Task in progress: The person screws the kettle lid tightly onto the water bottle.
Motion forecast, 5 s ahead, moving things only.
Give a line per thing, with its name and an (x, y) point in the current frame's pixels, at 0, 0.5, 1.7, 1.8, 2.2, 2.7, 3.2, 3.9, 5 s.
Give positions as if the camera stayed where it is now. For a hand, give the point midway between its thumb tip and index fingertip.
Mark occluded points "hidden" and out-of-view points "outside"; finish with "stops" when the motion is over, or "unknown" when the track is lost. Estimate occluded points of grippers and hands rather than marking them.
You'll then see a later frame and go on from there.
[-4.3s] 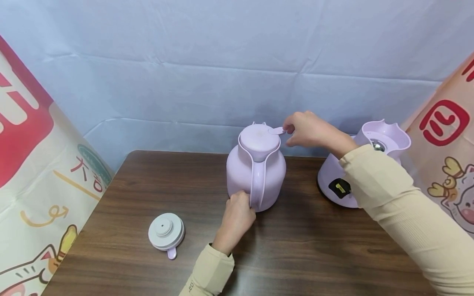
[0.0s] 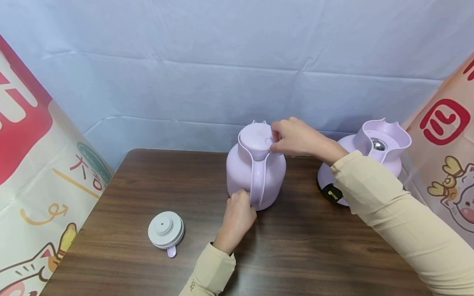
right hand: (281, 147) (280, 147) (278, 148) (278, 148) (278, 148) (280, 149) (280, 150) (289, 175) (285, 196)

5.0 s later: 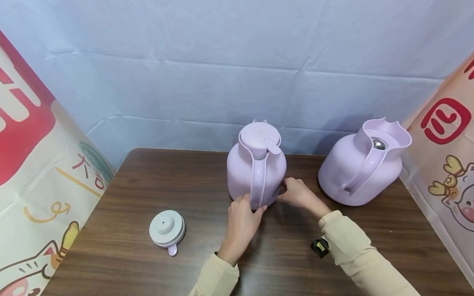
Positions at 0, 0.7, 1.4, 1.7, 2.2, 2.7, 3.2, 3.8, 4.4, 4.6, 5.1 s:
lilac thermos kettle: (257, 169) (256, 169) (251, 168) (242, 166) (226, 161) (214, 156) (203, 154) (193, 151) (188, 147) stops
lilac kettle lid with lever: (259, 136) (258, 135) (252, 133) (243, 131) (225, 128) (210, 123) (197, 120) (185, 117) (180, 114) stops
left hand: (264, 205) (256, 206) (246, 203) (238, 200) (225, 194) (213, 187) (202, 182) (192, 177) (186, 173) (185, 171) (182, 170)
right hand: (285, 195) (283, 197) (283, 199) (284, 201) (286, 212) (291, 226) stops

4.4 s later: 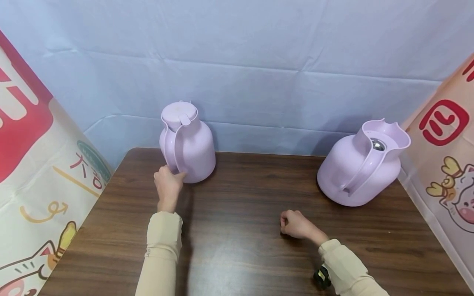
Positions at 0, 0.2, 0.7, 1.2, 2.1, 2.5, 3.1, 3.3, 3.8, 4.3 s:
left hand: (185, 173) (184, 171) (181, 169) (181, 169) (184, 176) (194, 181) (216, 213) (219, 221) (232, 238) (236, 242)
right hand: (290, 228) (290, 228) (290, 228) (290, 229) (289, 229) (294, 229) (303, 226) (306, 225) (321, 220) (338, 217)

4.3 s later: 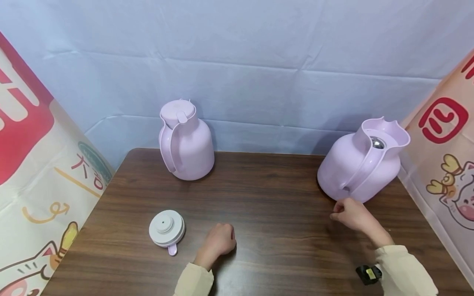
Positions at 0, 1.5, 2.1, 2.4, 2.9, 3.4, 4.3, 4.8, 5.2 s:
lilac thermos kettle: (361, 164) (361, 164) (361, 164) (361, 164) (361, 164) (359, 164) (348, 163) (334, 161) (317, 159)
right hand: (338, 215) (356, 190) (357, 187) (356, 187) (357, 188) (357, 189) (351, 191) (342, 190) (328, 188)

